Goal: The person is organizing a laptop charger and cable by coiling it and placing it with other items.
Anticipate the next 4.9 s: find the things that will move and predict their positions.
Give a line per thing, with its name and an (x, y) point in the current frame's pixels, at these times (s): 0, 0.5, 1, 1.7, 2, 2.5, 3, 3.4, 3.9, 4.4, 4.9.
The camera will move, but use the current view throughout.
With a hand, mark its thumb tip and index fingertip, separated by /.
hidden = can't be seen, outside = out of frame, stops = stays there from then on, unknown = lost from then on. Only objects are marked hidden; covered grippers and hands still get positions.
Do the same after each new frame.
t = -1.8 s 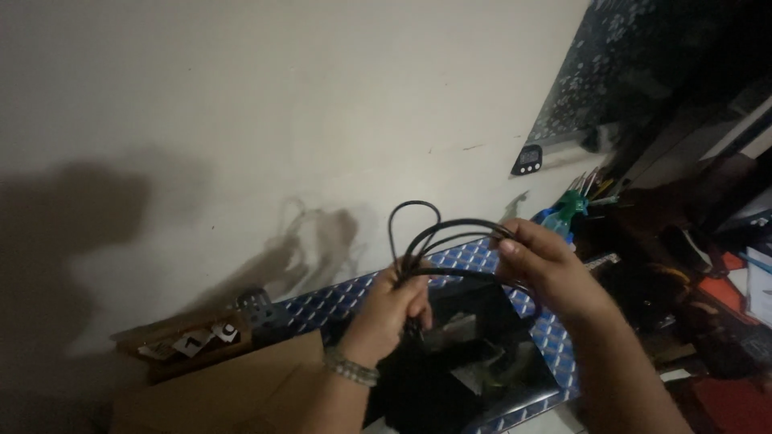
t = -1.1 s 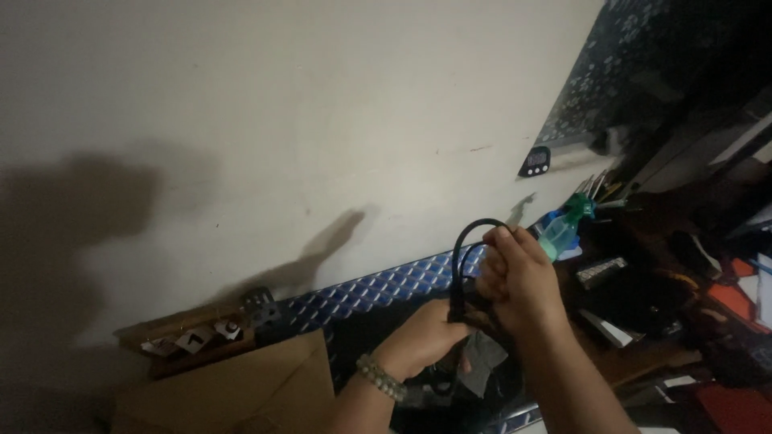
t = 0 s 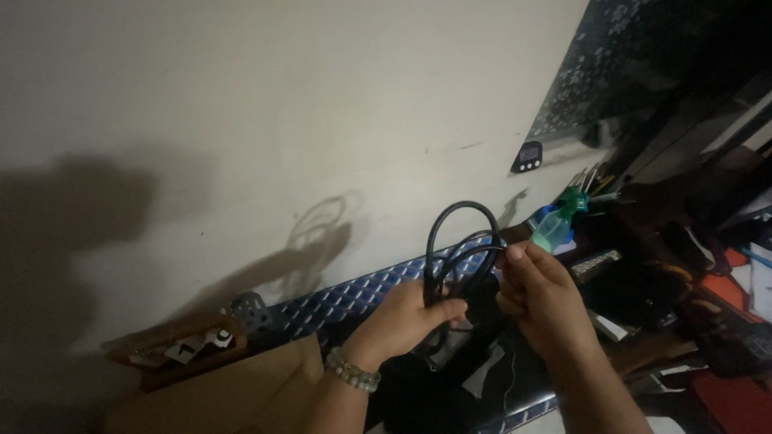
black laptop charger with cable: (449, 283) (439, 279) (433, 269) (456, 288) (460, 293) (459, 300) (464, 321) (459, 303) (444, 276) (396, 241) (360, 244)
left hand: (463, 301)/(457, 316) (462, 303)/(460, 315) (449, 276)/(448, 291) (463, 307)/(456, 305) (470, 313)/(452, 313) (476, 323)/(470, 322) (475, 357)/(476, 358) (478, 329)/(487, 323) (464, 282)/(461, 295) (412, 212)/(417, 237) (356, 200)/(372, 220)
right hand: (515, 247)/(504, 263) (481, 275)/(492, 248) (469, 291)/(466, 294) (467, 286)/(515, 209) (486, 270)/(502, 221) (471, 289)/(484, 244) (462, 319)/(449, 265) (469, 273)/(470, 233) (479, 261)/(475, 212) (476, 388)/(435, 312) (462, 379)/(440, 345)

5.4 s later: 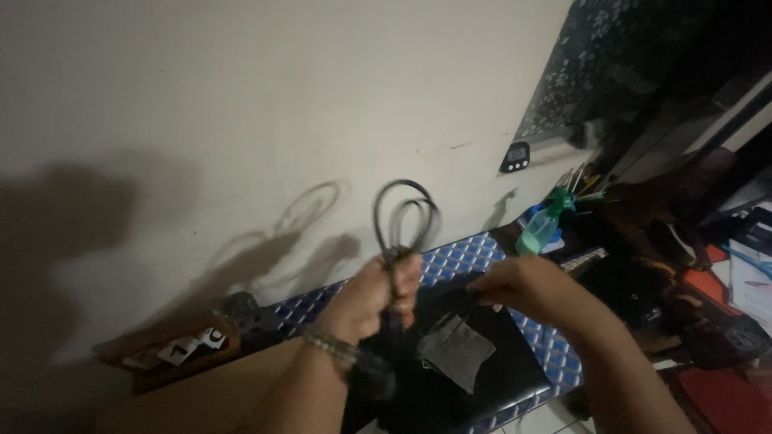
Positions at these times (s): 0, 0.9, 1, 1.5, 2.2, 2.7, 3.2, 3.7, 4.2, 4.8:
black laptop charger with cable: (396, 271) (457, 279) (457, 277) (433, 271) (434, 261) (390, 231) (393, 241) (423, 253) (441, 258) (422, 253)
left hand: (414, 253)/(408, 271) (458, 297)/(454, 294) (452, 293)/(455, 289) (455, 273)/(447, 288) (458, 264)/(454, 284) (413, 211)/(416, 243) (409, 218)/(409, 249) (444, 237)/(447, 252) (467, 271)/(464, 277) (455, 255)/(458, 245)
right hand: (485, 301)/(470, 289) (493, 285)/(479, 243) (506, 297)/(491, 237) (509, 278)/(504, 283) (483, 246)/(476, 222) (457, 342)/(441, 316) (521, 242)/(510, 238) (491, 213)/(492, 207) (461, 233)/(469, 211) (473, 229)/(465, 217)

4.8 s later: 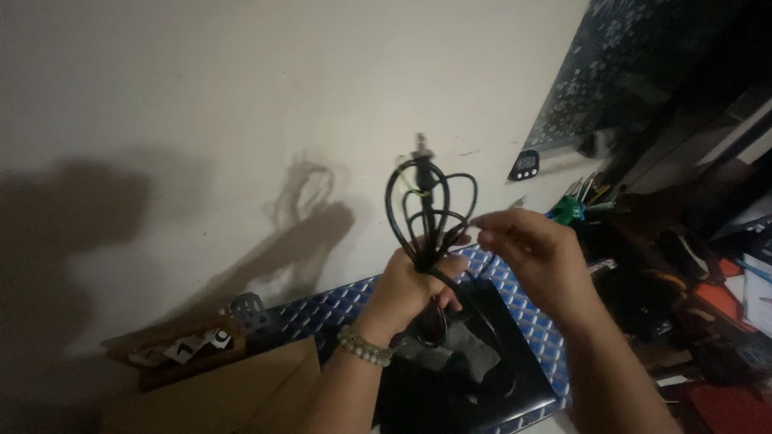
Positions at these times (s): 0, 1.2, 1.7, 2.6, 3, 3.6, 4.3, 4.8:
black laptop charger with cable: (434, 259) (445, 262) (452, 266) (408, 253) (415, 255) (418, 258) (425, 271) (424, 272)
left hand: (467, 262)/(471, 253) (462, 287)/(485, 267) (470, 285)/(469, 291) (431, 243)/(435, 240) (439, 251)/(445, 253) (437, 241)/(452, 262) (451, 256)/(459, 274) (450, 255)/(454, 283)
right hand: (487, 237)/(479, 225) (495, 202)/(505, 182) (479, 195)/(495, 182) (457, 290)/(448, 287) (469, 262)/(477, 243) (474, 271)/(470, 260) (479, 305)/(476, 283) (482, 295)/(479, 284)

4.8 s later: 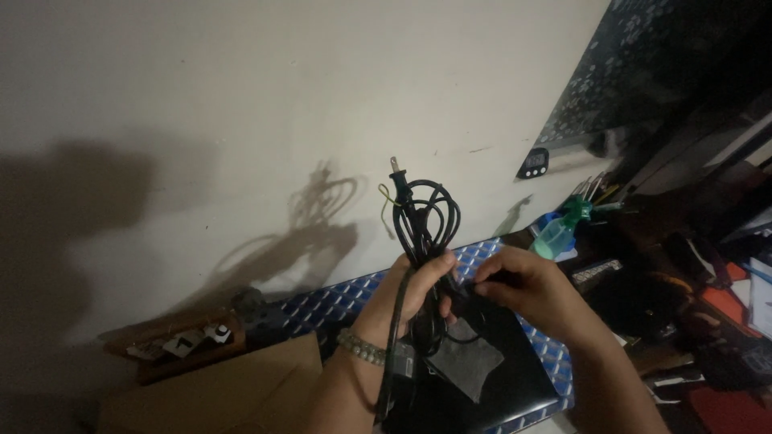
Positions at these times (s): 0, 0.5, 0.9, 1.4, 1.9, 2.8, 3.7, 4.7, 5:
black laptop charger with cable: (426, 268) (428, 271) (442, 284) (424, 271) (427, 269) (440, 271) (435, 257) (449, 293) (447, 316)
left hand: (453, 252)/(456, 280) (452, 258)/(455, 281) (463, 286)/(473, 295) (449, 257)/(458, 274) (450, 266)/(462, 266) (446, 279)/(452, 271) (420, 264)/(411, 244) (444, 283)/(440, 285) (460, 310)/(460, 321)
right hand: (483, 292)/(480, 281) (518, 269)/(512, 273) (510, 225)/(508, 231) (467, 305)/(461, 294) (455, 296)/(446, 285) (454, 267)/(455, 270) (442, 300)/(446, 275) (448, 268)/(454, 264) (456, 261)/(459, 258)

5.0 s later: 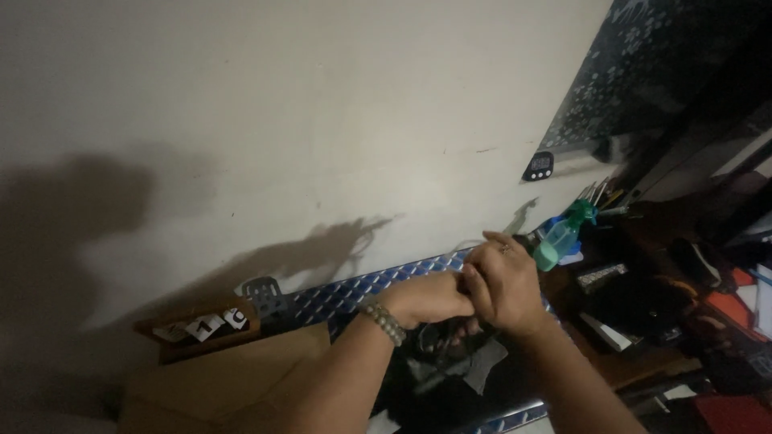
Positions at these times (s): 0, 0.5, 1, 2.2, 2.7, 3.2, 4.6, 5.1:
black laptop charger with cable: (456, 319) (463, 301) (482, 310) (453, 277) (459, 263) (458, 270) (455, 267) (455, 274)
left hand: (469, 314)/(469, 325) (472, 326)/(479, 321) (442, 311)/(440, 310) (453, 285)/(441, 271) (463, 270)/(463, 281) (451, 286)/(442, 266) (457, 287)/(445, 258) (460, 291)/(449, 259)
right hand: (466, 265)/(469, 262) (461, 255)/(477, 254) (473, 279)/(482, 289) (504, 313)/(490, 305) (465, 289)/(454, 279) (471, 291)/(469, 293) (472, 321)/(461, 293) (466, 300)/(457, 288)

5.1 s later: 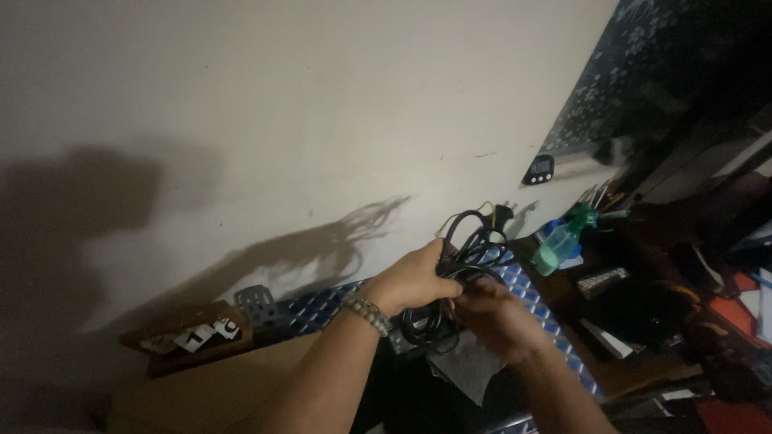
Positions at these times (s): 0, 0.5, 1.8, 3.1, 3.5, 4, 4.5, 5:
black laptop charger with cable: (454, 272) (457, 275) (448, 265) (450, 281) (458, 285) (464, 289) (478, 290) (474, 302)
left hand: (458, 290)/(447, 257) (462, 290)/(455, 261) (445, 280)/(434, 260) (451, 252)/(454, 274) (466, 258)/(471, 276) (458, 261)/(437, 246) (451, 354)/(458, 351) (448, 309)/(436, 302)
right hand: (464, 298)/(456, 286) (481, 276)/(455, 263) (445, 237)/(465, 244) (454, 291)/(453, 300) (462, 296)/(460, 299) (473, 274)/(452, 277) (485, 267)/(468, 277) (481, 290)/(471, 294)

